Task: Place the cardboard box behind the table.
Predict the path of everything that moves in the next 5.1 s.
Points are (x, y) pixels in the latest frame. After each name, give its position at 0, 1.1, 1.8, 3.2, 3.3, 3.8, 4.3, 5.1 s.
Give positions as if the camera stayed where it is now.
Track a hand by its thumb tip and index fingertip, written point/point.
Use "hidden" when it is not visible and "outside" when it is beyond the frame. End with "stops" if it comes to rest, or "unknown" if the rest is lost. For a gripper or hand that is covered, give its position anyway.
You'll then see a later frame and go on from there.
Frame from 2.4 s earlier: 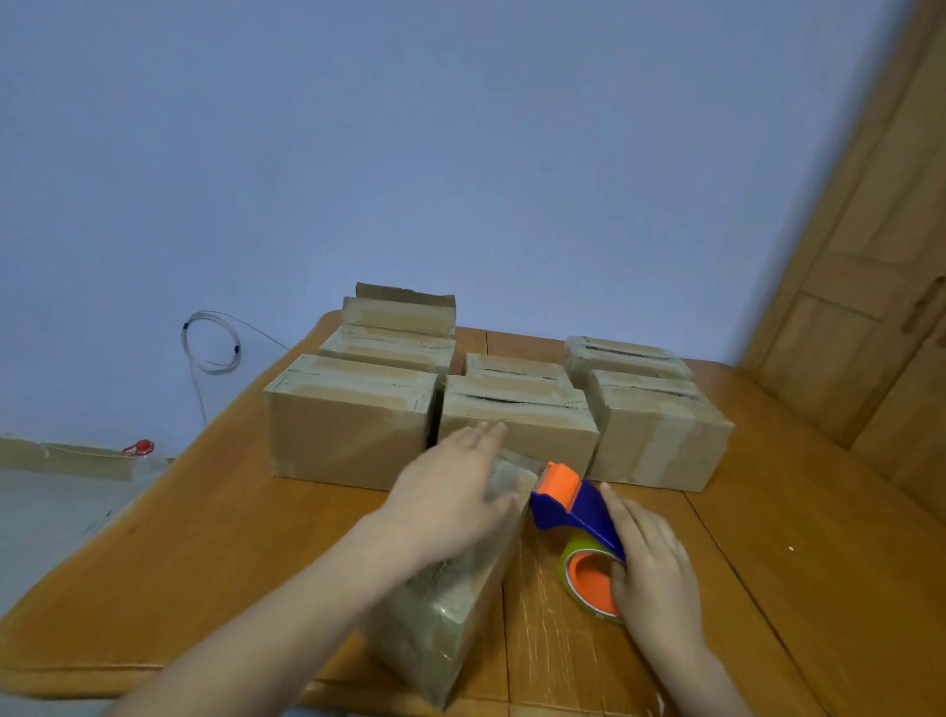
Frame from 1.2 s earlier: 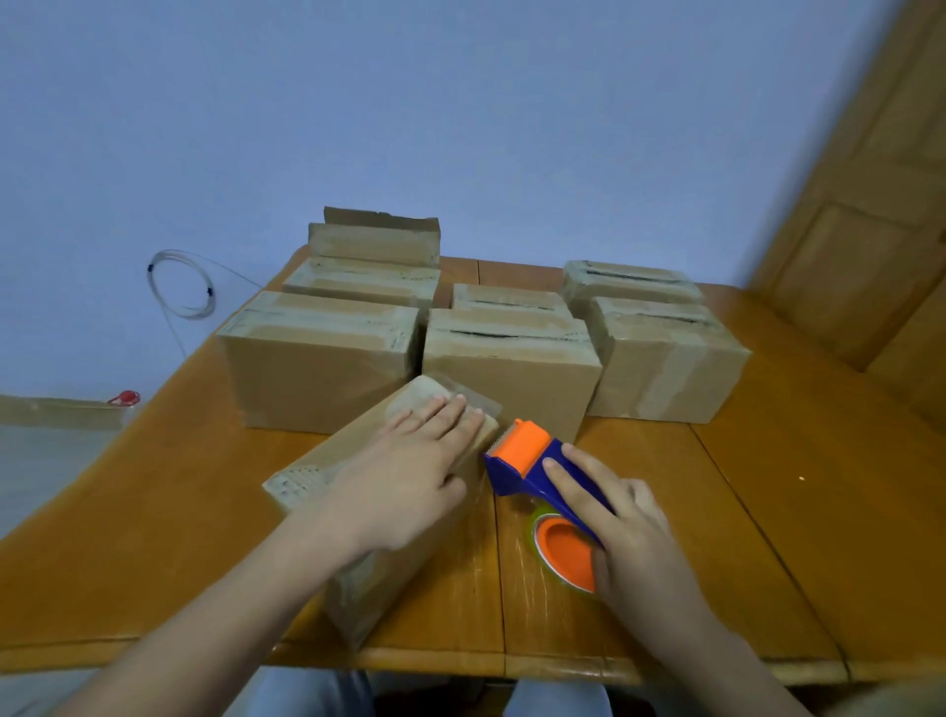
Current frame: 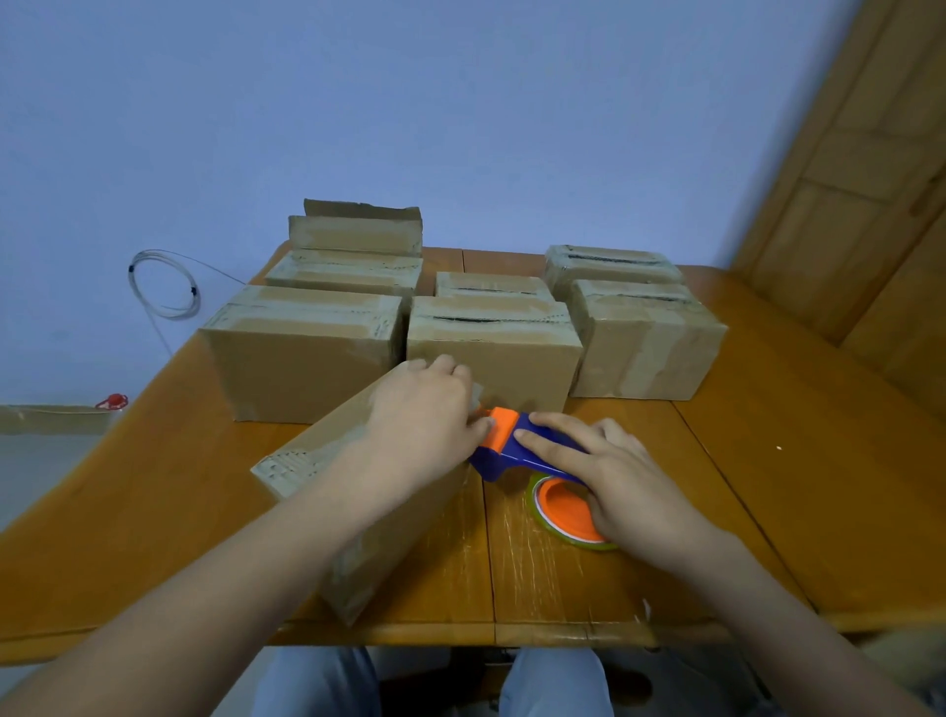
small taped cardboard box: (367, 491) (341, 467) (330, 461) (319, 458) stops
blue and orange tape gun: (544, 473) (601, 474) stops
left hand: (503, 403)/(471, 368) (453, 454)/(462, 394) (455, 467)/(431, 380) (439, 492)/(428, 391) (437, 489)/(428, 390) (449, 489)/(431, 382) (446, 491)/(430, 387) (433, 498)/(431, 389)
right hand: (568, 479)/(513, 418) (615, 463)/(587, 439) (495, 454)/(475, 384) (449, 403)/(454, 373) (448, 403)/(439, 390) (452, 405)/(442, 395) (462, 456)/(440, 398) (438, 493)/(434, 456)

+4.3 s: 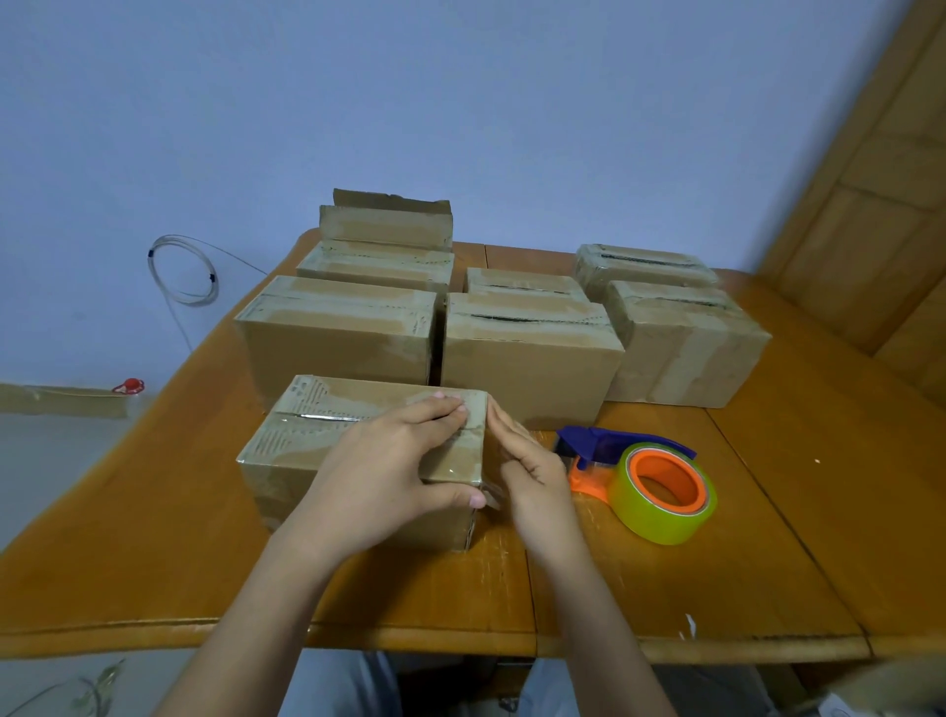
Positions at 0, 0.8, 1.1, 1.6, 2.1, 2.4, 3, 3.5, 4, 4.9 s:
small taped cardboard box: (365, 461) (363, 465) (363, 463) (361, 461) (355, 459) (356, 458) (359, 461) (350, 476) (347, 485) (657, 41)
left hand: (501, 500)/(475, 389) (491, 508)/(475, 392) (487, 509)/(475, 392) (486, 508)/(473, 395) (483, 505)/(474, 392) (486, 505)/(471, 399) (490, 499)/(473, 394) (479, 445)/(474, 374) (376, 509)/(398, 375) (634, 105)/outside
right hand: (502, 461)/(482, 400) (487, 501)/(481, 461) (479, 499)/(476, 478) (490, 482)/(479, 478) (506, 450)/(501, 409) (464, 489)/(474, 375) (465, 495)/(455, 363) (473, 424)/(470, 363) (388, 487)/(393, 373) (660, 102)/outside

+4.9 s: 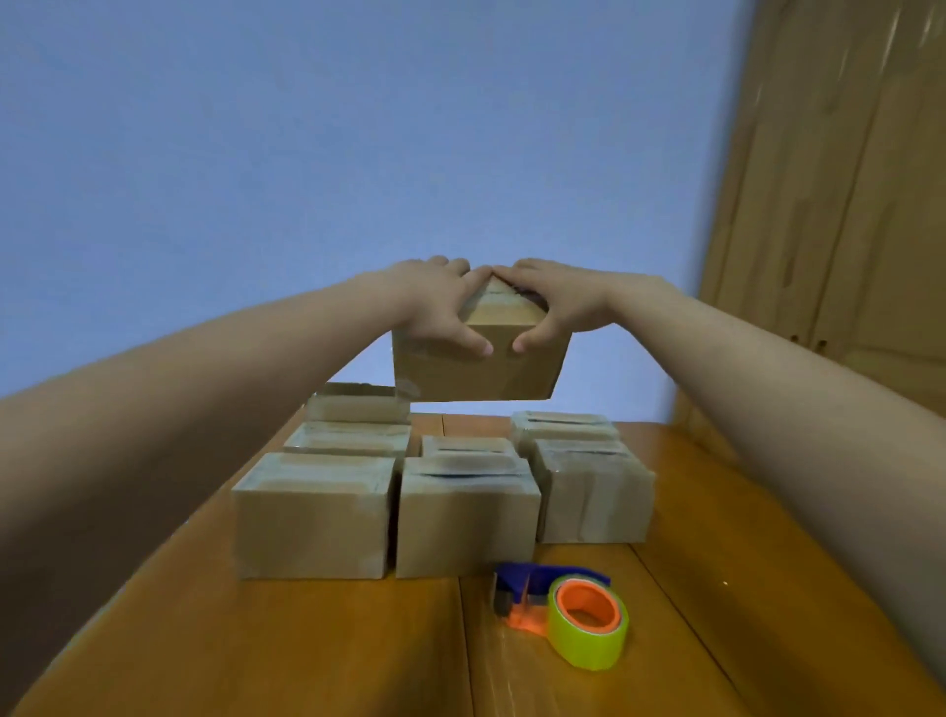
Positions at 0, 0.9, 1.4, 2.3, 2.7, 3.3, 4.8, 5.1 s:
small taped cardboard box: (480, 340) (471, 367) (466, 409) (466, 423) stops
cardboard box with loose flaps: (359, 407) (359, 407) (359, 407) (359, 407) (369, 393) (363, 406) (394, 332) (395, 367)
left hand: (494, 349)/(491, 266) (480, 369)/(478, 323) (474, 411)/(472, 369) (424, 392)/(424, 372) (376, 400)/(364, 365) (373, 407)/(363, 400) (416, 356)/(411, 294) (431, 390)/(422, 313)
right hand: (505, 349)/(486, 271) (487, 370)/(477, 327) (481, 412)/(474, 371) (467, 398)/(458, 391) (389, 391)/(388, 368) (366, 425)/(375, 407) (416, 358)/(417, 296) (429, 395)/(427, 313)

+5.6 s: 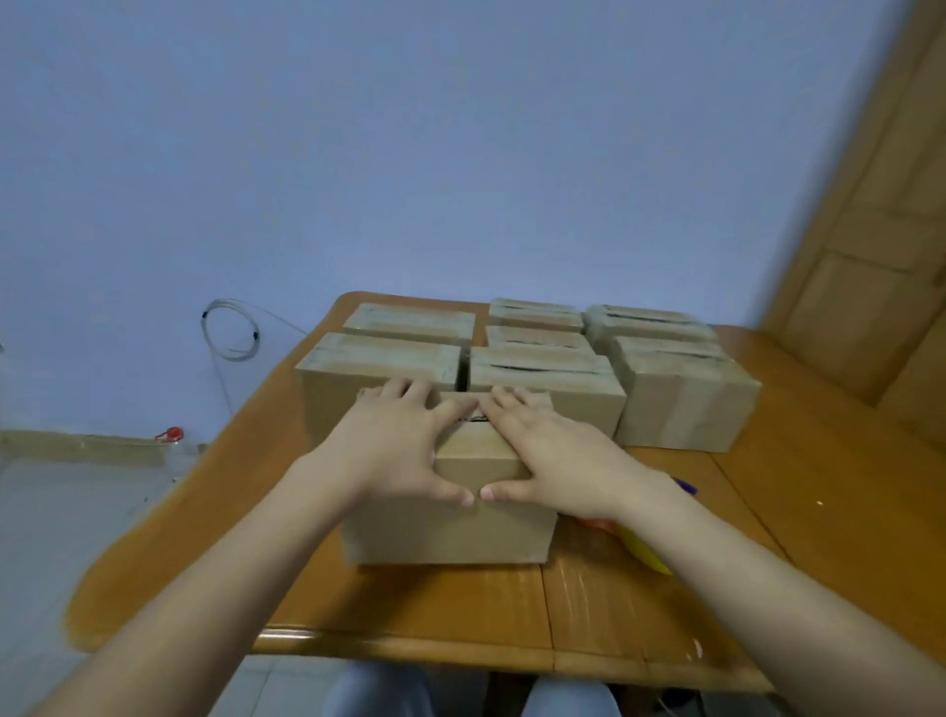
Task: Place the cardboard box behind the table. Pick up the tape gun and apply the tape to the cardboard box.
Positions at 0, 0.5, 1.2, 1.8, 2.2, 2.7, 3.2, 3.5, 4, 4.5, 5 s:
blue and orange tape gun: (639, 538) (639, 538) (648, 450) (585, 364) (579, 358) (672, 362) (703, 373) (679, 369) (679, 353) (653, 398) (648, 432)
cardboard box with loose flaps: (451, 482) (456, 494) (458, 493) (490, 480) stops
left hand: (482, 494)/(484, 391) (481, 516)/(481, 404) (482, 505)/(484, 396) (530, 384)/(495, 348) (495, 332)/(477, 352) (413, 319)/(402, 331) (417, 292)/(396, 303) (445, 296)/(446, 305) (444, 361)/(454, 380) (382, 353)/(422, 374) (385, 365)/(414, 380)
right hand: (477, 490)/(477, 388) (620, 451)/(600, 408) (682, 446)/(653, 403) (627, 342)/(591, 310) (634, 348)/(574, 299) (717, 372)/(669, 310) (745, 381)/(712, 320) (720, 373)/(689, 324) (721, 364)/(693, 307) (703, 409)/(658, 356) (696, 430)/(649, 383)

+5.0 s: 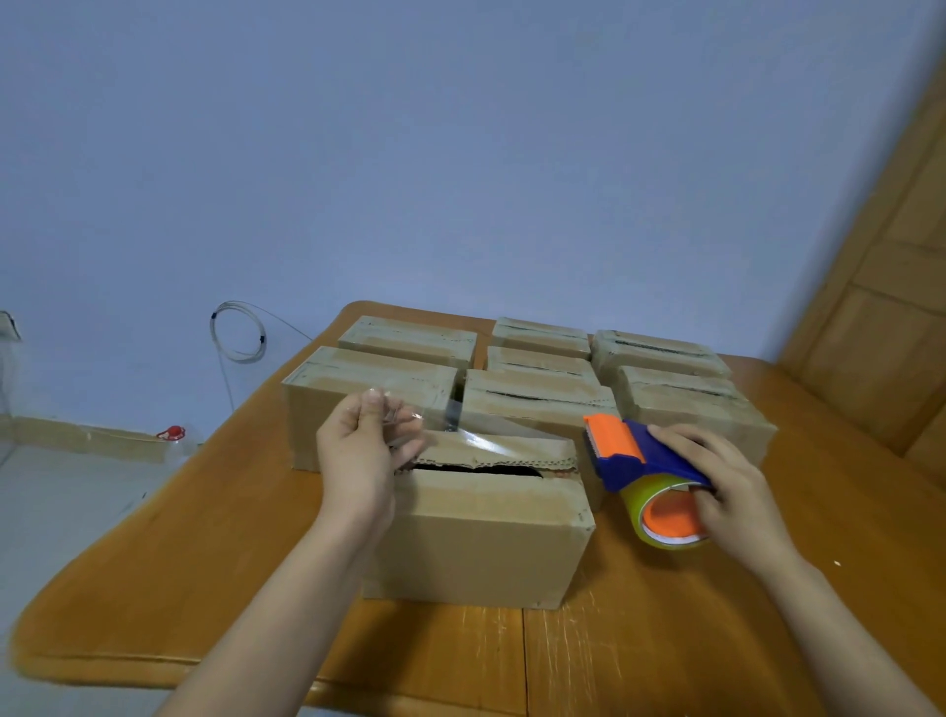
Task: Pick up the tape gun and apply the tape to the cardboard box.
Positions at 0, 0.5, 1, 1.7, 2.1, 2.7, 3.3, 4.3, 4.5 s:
blue and orange tape gun: (647, 478) (638, 480) (636, 490) (636, 491) (635, 495) (631, 497) (615, 504) (553, 544) (558, 546)
cardboard box with loose flaps: (473, 520) (476, 519) (477, 516) (477, 516) (477, 516) (477, 516) (454, 528) (384, 523) (380, 522)
left hand: (368, 389)/(397, 406) (362, 391)/(394, 407) (374, 377)/(385, 399) (338, 427)/(338, 428) (345, 468)/(358, 453) (315, 506)/(334, 488) (487, 448)/(482, 395) (483, 475)/(507, 443) (480, 475)/(507, 443)
right hand: (701, 477)/(651, 424) (684, 480)/(640, 428) (684, 497)/(640, 436) (681, 497)/(641, 435) (681, 503)/(639, 442) (675, 511)/(634, 446) (663, 522)/(621, 447) (587, 575)/(563, 493) (591, 570)/(568, 496)

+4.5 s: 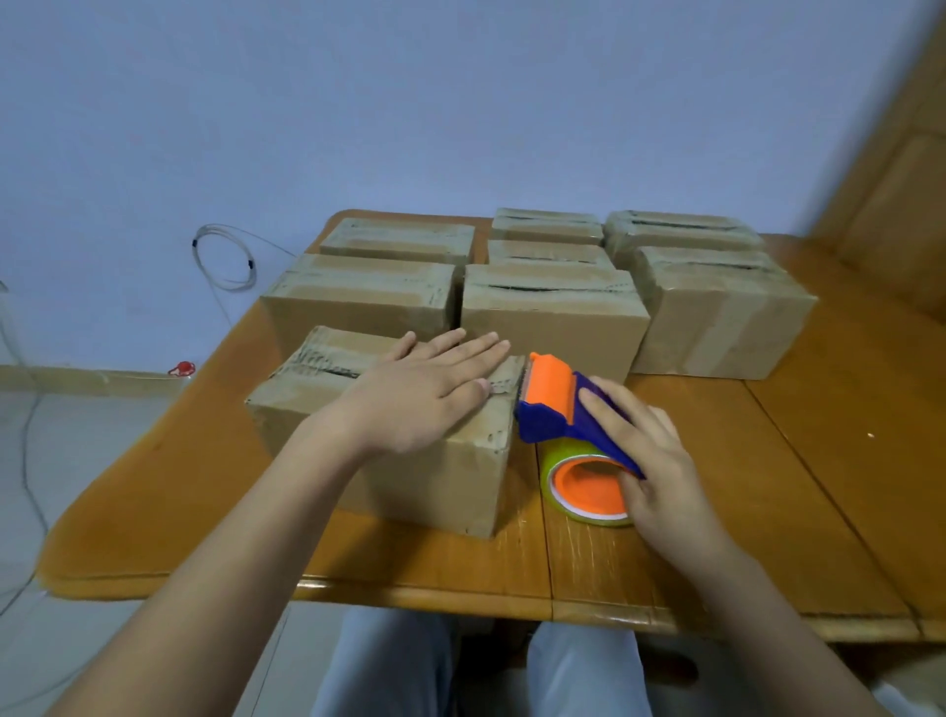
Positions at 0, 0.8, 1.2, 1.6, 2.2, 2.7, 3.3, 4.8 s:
blue and orange tape gun: (576, 439) (591, 463) (591, 445) (594, 427) (693, 430) (663, 393) (657, 362) (659, 332)
cardboard box with loose flaps: (387, 432) (385, 430) (381, 428) (383, 430) (389, 431) (393, 434) (466, 489) (482, 485)
left hand: (487, 372)/(514, 336) (495, 380)/(519, 337) (502, 381)/(522, 338) (498, 380)/(519, 337) (493, 352)/(512, 332) (460, 454)/(508, 363) (550, 399)/(495, 364) (531, 294)/(533, 287)
right hand: (612, 460)/(586, 385) (614, 476)/(568, 412) (626, 484)/(567, 402) (631, 463)/(565, 397) (725, 424)/(660, 356) (720, 392)/(646, 310) (701, 361)/(645, 277) (704, 331)/(641, 248)

